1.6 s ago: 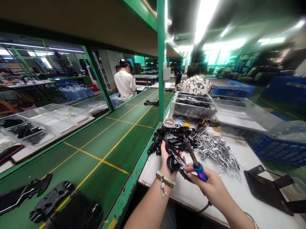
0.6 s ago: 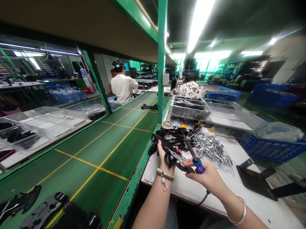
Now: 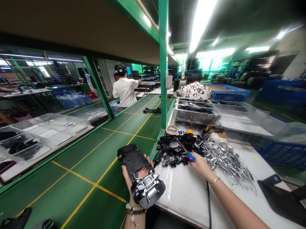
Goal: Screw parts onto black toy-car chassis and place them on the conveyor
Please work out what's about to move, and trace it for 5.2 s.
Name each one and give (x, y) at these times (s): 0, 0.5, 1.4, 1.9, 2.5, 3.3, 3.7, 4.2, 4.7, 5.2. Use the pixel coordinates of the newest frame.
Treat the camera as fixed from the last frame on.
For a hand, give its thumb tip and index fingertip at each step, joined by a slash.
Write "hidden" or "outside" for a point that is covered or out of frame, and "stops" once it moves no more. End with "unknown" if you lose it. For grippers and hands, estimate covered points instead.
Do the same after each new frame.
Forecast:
blue-handled soldering iron: (188, 154) (190, 157) (192, 181) (198, 184) (204, 164) (202, 170) (205, 168) (203, 170) (216, 168) (228, 176)
black toy-car chassis: (140, 174) (134, 176) (124, 177) (118, 186) (165, 166) (171, 164) (173, 164) (171, 162) (173, 155) (184, 148)
small black plastic cover plate: hidden (185, 162) (192, 187) (196, 190) (187, 174) (188, 178) (191, 178) (188, 176) (189, 166) hidden
left hand: (128, 165)/(139, 155) (122, 167)/(132, 157) (109, 172)/(124, 164) (97, 179)/(115, 171) (149, 151)/(162, 156) (157, 149)/(169, 153) (158, 149)/(170, 155) (157, 149)/(169, 154) (162, 141)/(174, 142) (197, 169)/(191, 159)
right hand: (186, 157)/(186, 156) (189, 160)/(187, 160) (201, 188)/(196, 187) (202, 193)/(196, 187) (196, 182)/(189, 171) (196, 189)/(191, 178) (198, 187)/(193, 177) (197, 185)/(190, 175) (198, 173)/(200, 167) (216, 171)/(217, 180)

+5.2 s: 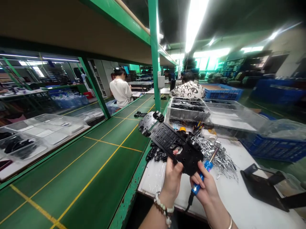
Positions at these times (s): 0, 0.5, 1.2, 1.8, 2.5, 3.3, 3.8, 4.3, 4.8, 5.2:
blue-handled soldering iron: (208, 165) (211, 164) (202, 154) (225, 164) (207, 181) (209, 179) (207, 179) (217, 176) (209, 174) (208, 175)
black toy-car chassis: (172, 142) (173, 142) (191, 201) (179, 185) (176, 181) (176, 184) (176, 184) (176, 182) stops
left hand: (181, 160)/(178, 152) (187, 166)/(186, 161) (193, 185)/(195, 169) (183, 169)/(180, 153) (181, 168)/(177, 151) (180, 165)/(173, 150) (179, 165)/(173, 150) (179, 163)/(172, 149) (180, 165)/(174, 151) (180, 164)/(175, 150)
right hand: (198, 161)/(200, 170) (202, 159)/(203, 168) (196, 169)/(198, 171) (226, 172)/(223, 169) (215, 194)/(210, 183) (218, 195)/(216, 182) (216, 194)/(213, 180) (224, 192)/(221, 180) (215, 186)/(213, 177) (215, 186)/(214, 175)

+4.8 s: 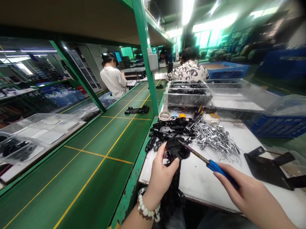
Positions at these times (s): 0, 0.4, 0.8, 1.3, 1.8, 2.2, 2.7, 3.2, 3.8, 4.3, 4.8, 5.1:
blue-handled soldering iron: (210, 164) (209, 166) (218, 175) (222, 179) (222, 179) (227, 174) (223, 173) (230, 169) (225, 161) (231, 162) (213, 196) (213, 198)
black toy-car chassis: (171, 175) (174, 174) (180, 185) (187, 194) (186, 191) (179, 189) (178, 188) (180, 192) (191, 201) (192, 198) (176, 183) (176, 182)
left hand: (178, 157)/(172, 142) (179, 156)/(172, 141) (183, 158)/(178, 145) (192, 166)/(185, 150) (192, 165)/(185, 149) (184, 160)/(181, 147) (183, 159)/(181, 146) (179, 158)/(177, 147) (186, 172)/(186, 158) (191, 173)/(183, 155) (182, 172)/(171, 152) (181, 175)/(174, 154)
right hand: (218, 177)/(215, 167) (217, 177)/(217, 165) (226, 186)/(226, 177) (230, 193)/(229, 184) (230, 192)/(225, 181) (237, 183)/(232, 176) (231, 181)/(228, 175) (233, 178)/(232, 176) (211, 161)/(207, 164) (224, 167)/(222, 167) (221, 209)/(214, 199) (223, 212)/(216, 200)

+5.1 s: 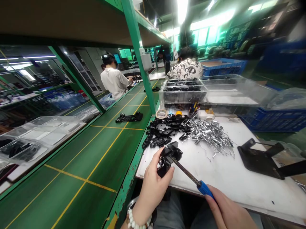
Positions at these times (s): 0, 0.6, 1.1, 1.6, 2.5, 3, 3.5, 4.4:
blue-handled soldering iron: (201, 186) (204, 188) (200, 192) (198, 191) (255, 174) (252, 169) (227, 174) (189, 182)
black toy-car chassis: (166, 173) (160, 193) (158, 201) (159, 196) (191, 175) (191, 175) (161, 148) (157, 144)
left hand: (171, 167)/(165, 148) (167, 167)/(161, 148) (164, 165)/(158, 148) (164, 163)/(159, 149) (171, 160)/(159, 144) (171, 161)/(156, 148) (163, 152)/(143, 145) (165, 151)/(143, 143)
right hand: (209, 199)/(204, 189) (209, 204)/(207, 190) (207, 206)/(203, 193) (206, 206)/(202, 191) (231, 178)/(238, 177) (231, 173)/(238, 172) unknown

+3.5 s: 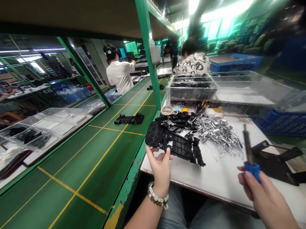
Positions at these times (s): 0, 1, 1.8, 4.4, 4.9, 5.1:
blue-handled soldering iron: (236, 175) (194, 179) hidden (207, 158) (215, 152) (221, 148)
black toy-car chassis: (175, 143) (171, 139) (157, 144) (38, 200) stops
black toy-car chassis: (129, 119) (129, 119) (129, 119) (112, 131) (156, 138) (163, 143)
chrome toy exhaust pipe: hidden hidden hidden (229, 166) (206, 155) (194, 149)
left hand: (169, 148)/(149, 140) (171, 147)/(149, 138) (146, 145)/(130, 139) (102, 133)/(113, 127) (154, 133)/(169, 136) (159, 134)/(173, 137)

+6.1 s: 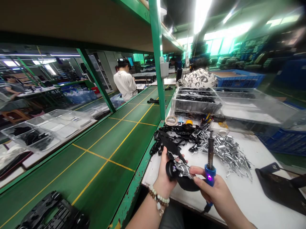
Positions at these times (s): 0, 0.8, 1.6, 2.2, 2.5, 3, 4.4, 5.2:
blue-handled soldering iron: (210, 170) (208, 166) (179, 139) (177, 137) (189, 129) (182, 153) (199, 157) (218, 149)
black toy-car chassis: (175, 159) (178, 157) (120, 165) (116, 164) (131, 155) (160, 151) (167, 155) (184, 200)
chrome toy exhaust pipe: (185, 170) (186, 163) (124, 179) (122, 177) (140, 165) hidden hidden hidden
small black plastic cover plate: hidden hidden hidden (177, 140) (182, 138) (170, 159) (176, 157) hidden
left hand: (167, 147)/(180, 154) (169, 145)/(177, 148) (105, 165)/(118, 151) (102, 163)/(115, 151) (122, 152)/(132, 148) (153, 144)/(163, 147) (158, 147)/(171, 144) (198, 182)/(196, 162)
right hand: (194, 176)/(189, 172) (195, 171)/(193, 172) (177, 143)/(177, 141) (175, 139)/(176, 137) (179, 136)/(181, 135) (174, 167)/(173, 159) (187, 164)/(186, 159) (203, 164)/(203, 161)

